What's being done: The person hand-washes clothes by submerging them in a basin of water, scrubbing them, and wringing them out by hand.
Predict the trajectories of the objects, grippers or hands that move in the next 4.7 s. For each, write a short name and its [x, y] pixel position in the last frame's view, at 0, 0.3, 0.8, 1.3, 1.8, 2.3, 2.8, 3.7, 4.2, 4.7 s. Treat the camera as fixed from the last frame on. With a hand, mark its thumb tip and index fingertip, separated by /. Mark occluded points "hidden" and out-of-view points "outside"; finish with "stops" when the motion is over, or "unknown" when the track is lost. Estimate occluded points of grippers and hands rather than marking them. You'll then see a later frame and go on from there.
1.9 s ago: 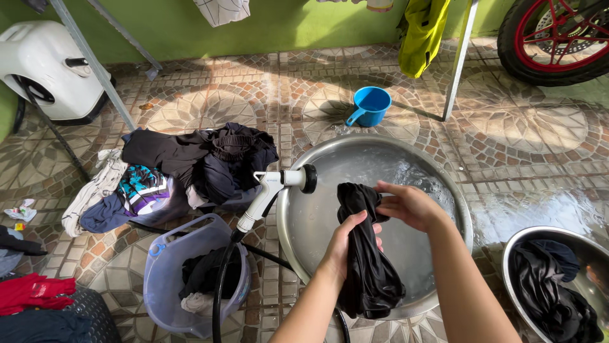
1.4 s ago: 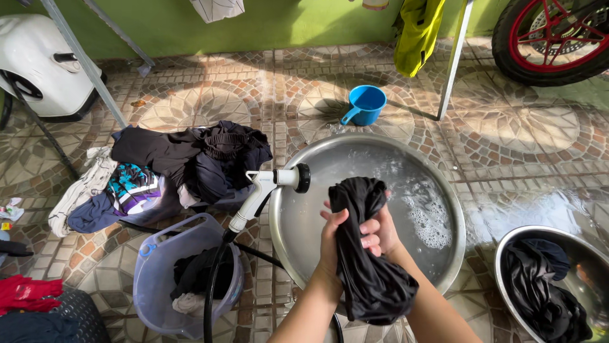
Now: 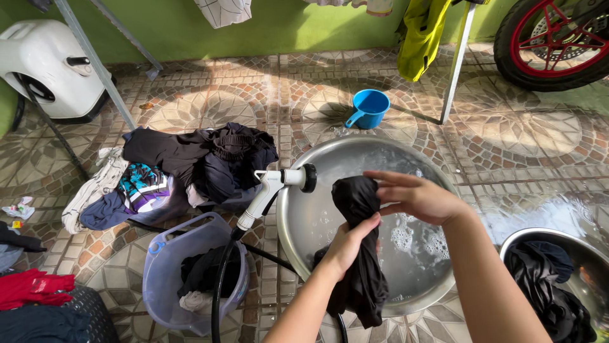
wet black garment: [364, 248] [367, 252] [370, 253] [375, 252] [368, 257] [365, 249] [370, 256] [366, 256] [359, 266] [359, 260]
left hand: [376, 216]/[375, 229] [373, 215]/[391, 229] [372, 217]/[400, 237] [401, 238]/[398, 240] [391, 238]/[363, 227] [393, 231]/[366, 216] [373, 214]/[398, 235] [384, 228]/[406, 232] [393, 235]/[373, 235] [387, 233]/[367, 235]
right hand: [380, 198]/[368, 175] [388, 188]/[360, 177] [413, 192]/[369, 180] [377, 168]/[362, 169] [361, 194]/[352, 192] [359, 195]/[361, 183] [405, 192]/[366, 176] [365, 182]/[350, 174] [361, 196]/[350, 196] [355, 194]/[359, 187]

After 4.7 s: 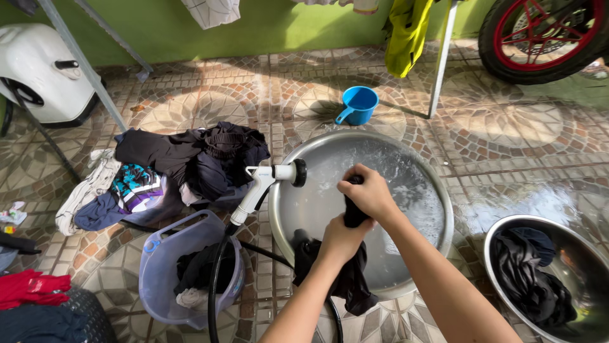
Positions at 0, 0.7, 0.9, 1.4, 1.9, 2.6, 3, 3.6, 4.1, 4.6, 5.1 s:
wet black garment: [348, 250] [311, 174] [323, 184] [358, 182] [374, 211] [384, 221] [380, 205] [415, 196] [409, 202] [405, 200] [392, 200]
left hand: [374, 222]/[356, 225] [334, 158]/[329, 164] [349, 171]/[343, 175] [384, 178]/[384, 174] [384, 188]/[386, 196] [406, 180]/[375, 184] [356, 200]/[354, 206] [359, 189]/[359, 186] [367, 199]/[376, 196] [373, 205]/[404, 209] [410, 265]/[406, 257]
right hand: [343, 186]/[347, 180] [323, 246]/[349, 188] [337, 221]/[365, 184] [365, 205]/[373, 189] [374, 244]/[363, 224] [378, 217]/[372, 203] [363, 214]/[364, 206] [398, 188]/[407, 189] [413, 185]/[401, 177] [398, 196]/[393, 194] [398, 203]/[384, 208]

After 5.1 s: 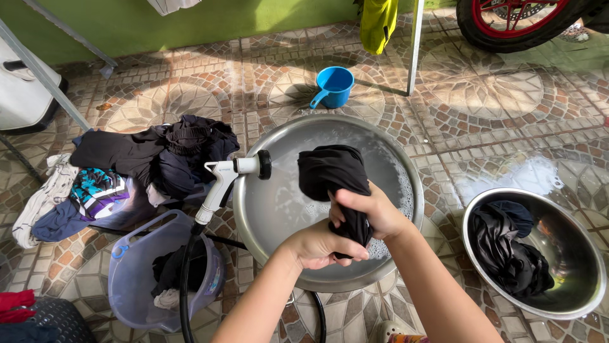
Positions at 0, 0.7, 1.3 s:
wet black garment: [343, 189] [356, 178] [418, 172]
left hand: [364, 254]/[361, 245] [373, 225]/[351, 204] [439, 230]/[409, 194]
right hand: [344, 192]/[335, 197] [334, 185]/[344, 184] [407, 180]/[420, 163]

